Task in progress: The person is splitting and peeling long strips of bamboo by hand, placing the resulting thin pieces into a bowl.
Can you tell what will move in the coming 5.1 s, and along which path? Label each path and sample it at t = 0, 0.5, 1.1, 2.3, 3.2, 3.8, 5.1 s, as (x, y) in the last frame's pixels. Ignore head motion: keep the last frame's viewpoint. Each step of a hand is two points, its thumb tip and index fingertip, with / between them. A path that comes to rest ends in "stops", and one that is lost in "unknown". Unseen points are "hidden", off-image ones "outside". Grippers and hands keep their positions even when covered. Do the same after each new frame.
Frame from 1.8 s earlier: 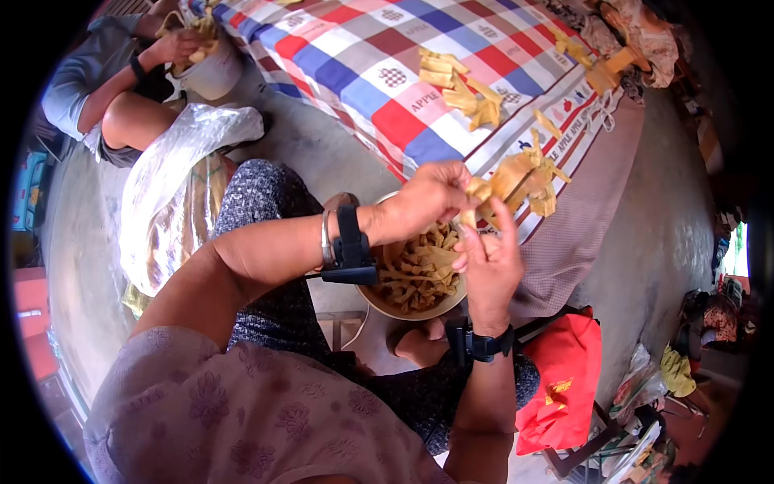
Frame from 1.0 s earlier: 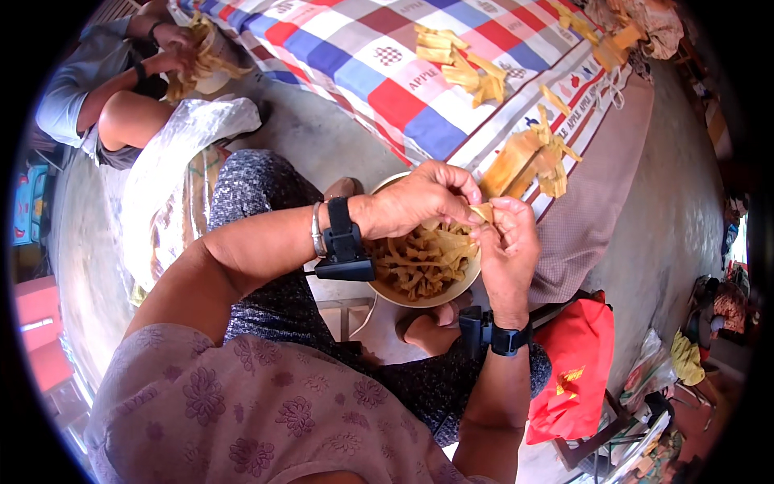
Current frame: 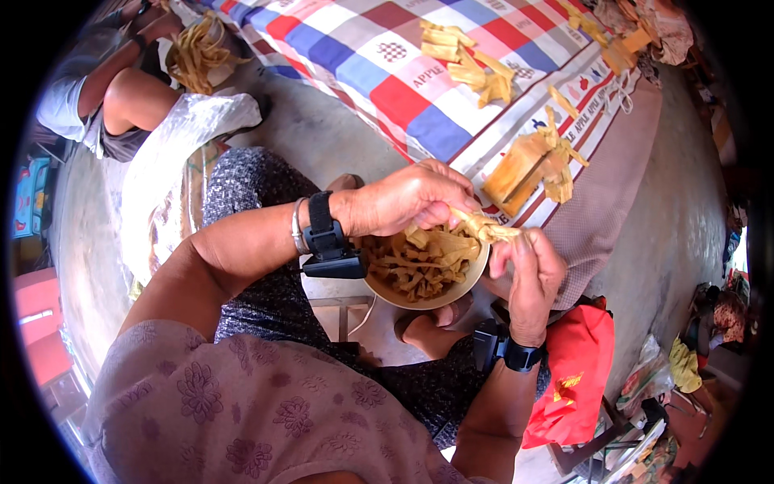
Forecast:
long pale yellow strip: (476, 226) (479, 231) (483, 230) (512, 185) (477, 215) (493, 208) (479, 220)
left hand: (469, 204)/(467, 220) (452, 225)/(472, 219) (474, 231)/(468, 232) (499, 162)/(478, 174) (479, 212)/(471, 220) (486, 202)/(485, 210) (479, 222)/(479, 212)
right hand: (512, 241)/(507, 246) (489, 240)/(505, 228) (500, 220)/(494, 245) (545, 210)/(548, 207) (489, 206)/(497, 199) (497, 221)/(485, 206) (482, 236)/(493, 203)

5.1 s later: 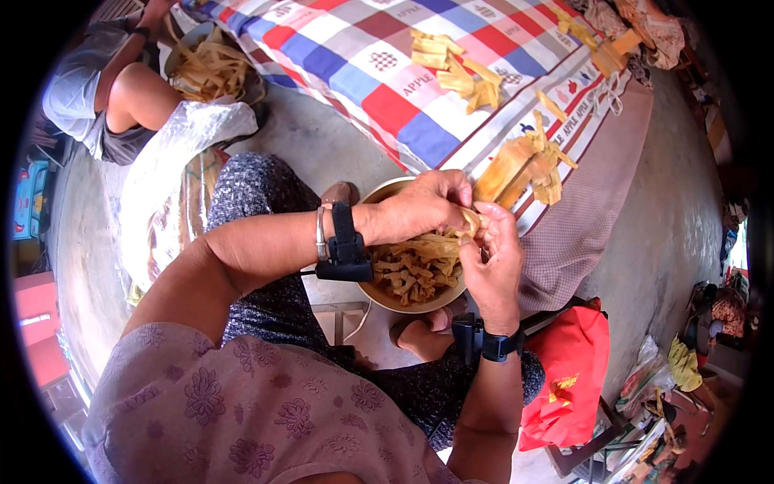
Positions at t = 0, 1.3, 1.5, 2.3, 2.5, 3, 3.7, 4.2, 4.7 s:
long pale yellow strip: (469, 223) (468, 223) (469, 230) (484, 236) (479, 231) (473, 237) (505, 179) (486, 199) (480, 225)
left hand: (468, 225)/(469, 215) (452, 209)/(453, 216) (463, 214)/(463, 227) (473, 233)/(451, 242) (468, 227)/(452, 239) (459, 222)/(446, 232) (497, 160)/(477, 164) (474, 191)/(464, 195) (466, 222)/(445, 227)
right hand: (472, 239)/(482, 207) (514, 240)/(511, 235) (468, 243)/(485, 226) (505, 225)/(502, 255) (493, 229)/(494, 233) (471, 241)/(483, 232) (531, 197)/(536, 198) (504, 214)/(513, 216) (505, 213)/(503, 223)

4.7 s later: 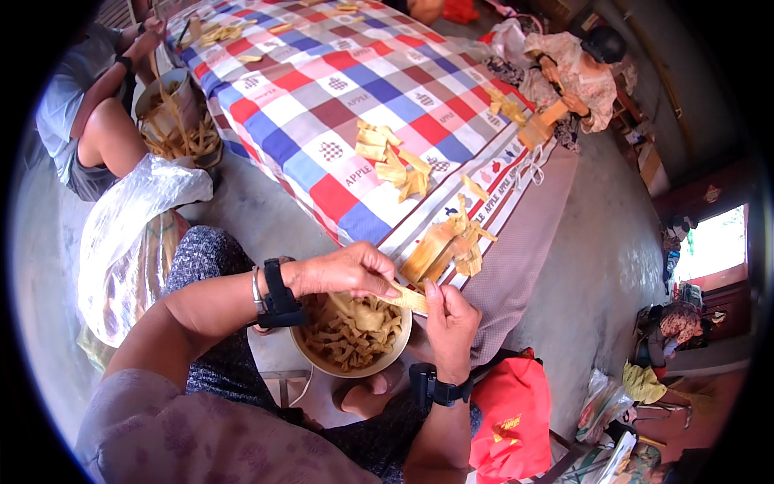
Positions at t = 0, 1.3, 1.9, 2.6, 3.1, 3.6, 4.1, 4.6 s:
long pale yellow strip: (408, 299) (392, 298) (398, 297) (383, 305) (392, 296) (408, 303) (405, 296) (401, 304)
left hand: (396, 297)/(378, 302) (397, 297)/(399, 292) (396, 301)/(400, 293) (390, 300)/(392, 301) (380, 290)/(383, 295) (396, 300)/(398, 303) (395, 298)/(388, 313) (391, 309)/(380, 321)
right hand: (429, 288)/(428, 295) (406, 302)/(407, 290) (403, 304)/(410, 287) (391, 308)/(399, 320) (438, 310)/(435, 324) (403, 307)/(410, 298) (400, 313)/(404, 300) (394, 314)/(406, 297)

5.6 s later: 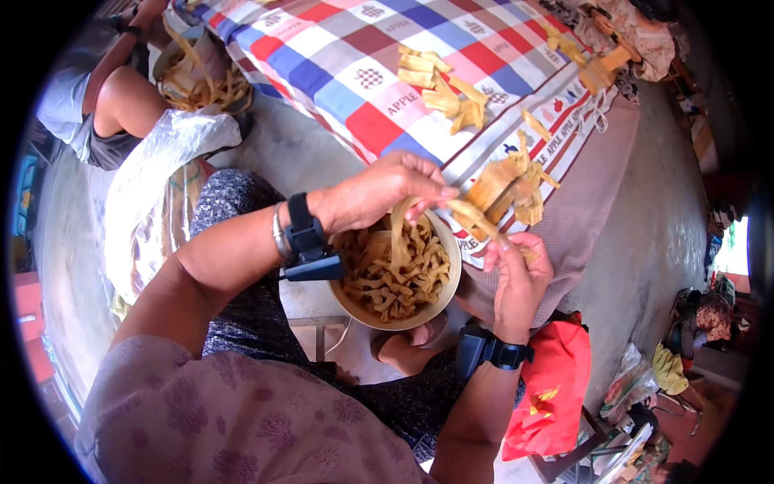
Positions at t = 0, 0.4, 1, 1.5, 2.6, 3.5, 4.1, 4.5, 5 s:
long pale yellow strip: (464, 212) (479, 198) (446, 238) (442, 233) (456, 227) (453, 229) (451, 241) (452, 250) (454, 243)
left hand: (457, 195)/(444, 209) (457, 182)/(447, 180) (443, 225)/(433, 223) (441, 248)/(434, 247) (447, 232)/(439, 224) (456, 231)/(457, 227) (446, 250)/(448, 240) (451, 263)/(455, 257) (444, 250)/(446, 242)
right hand: (504, 240)/(510, 238) (502, 219)/(509, 219) (470, 234)/(477, 236) (461, 241)/(460, 258) (455, 246)/(454, 220) (464, 245)/(465, 234) (453, 257)/(465, 231) (459, 255)/(460, 244) (445, 261)/(458, 253)

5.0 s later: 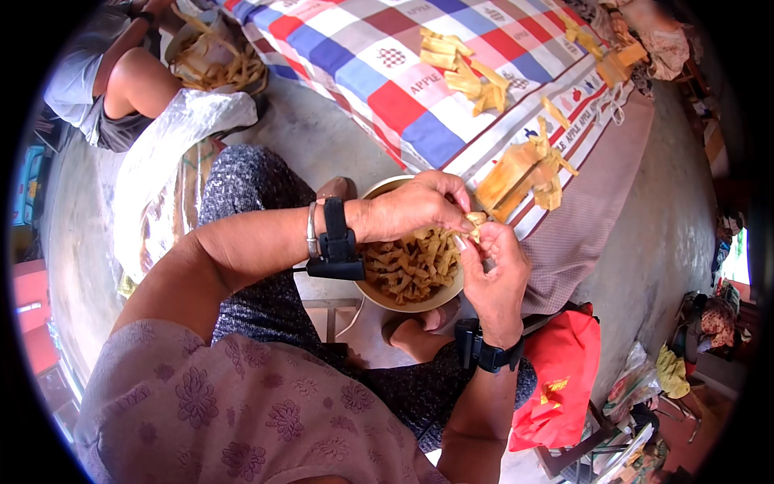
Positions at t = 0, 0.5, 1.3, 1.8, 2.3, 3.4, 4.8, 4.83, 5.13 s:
long pale yellow strip: (475, 223) (486, 239) (479, 246) (483, 211) (503, 180) (486, 242) (476, 201) (475, 201) (464, 224)
left hand: (465, 229)/(467, 222) (453, 239)/(465, 236) (446, 236)/(445, 239) (465, 194)/(451, 206) (482, 168)/(474, 166) (478, 252)/(472, 251) (480, 191)/(477, 196) (479, 195)/(477, 199) (462, 227)/(465, 215)
right hand: (466, 240)/(480, 233) (515, 236)/(507, 263) (469, 252)/(479, 238) (516, 235)/(523, 226) (522, 204)/(527, 200) (506, 234)/(507, 245) (479, 224)/(485, 209) (480, 225)/(484, 215) (470, 229)/(476, 210)

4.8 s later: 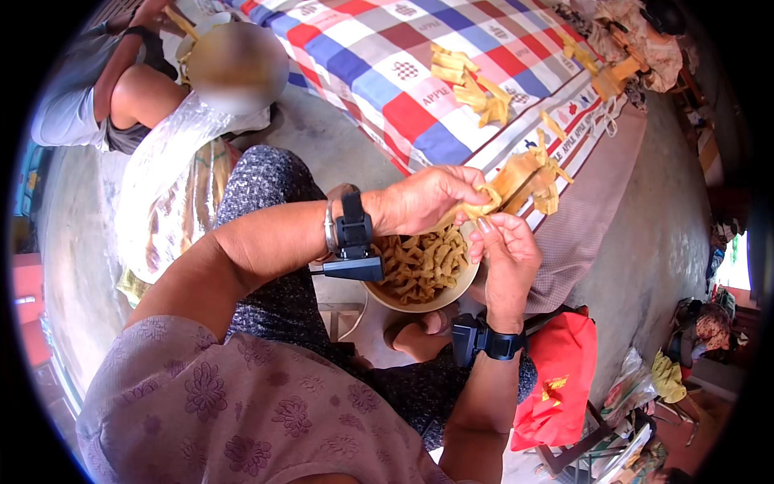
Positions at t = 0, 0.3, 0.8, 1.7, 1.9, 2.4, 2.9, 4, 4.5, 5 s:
long pale yellow strip: (481, 203) (470, 225) (475, 222) (474, 226) (465, 228) (475, 242) (479, 239) (512, 185) (490, 196) (461, 232)
left hand: (486, 198)/(483, 202) (469, 228)/(471, 218) (471, 227)/(473, 220) (464, 231)/(465, 228) (458, 228)/(464, 226) (469, 245)/(476, 241) (461, 227)/(456, 234) (506, 167)/(492, 169) (472, 182)/(470, 178) (481, 230)/(472, 242)
right hand: (485, 226)/(489, 216) (475, 230)/(480, 213) (473, 235)/(487, 212) (471, 242)/(479, 236) (460, 239)/(471, 239) (501, 235)/(491, 262) (485, 244)/(503, 233) (535, 208)/(538, 205) (512, 224)/(516, 219) (485, 210)/(491, 202)

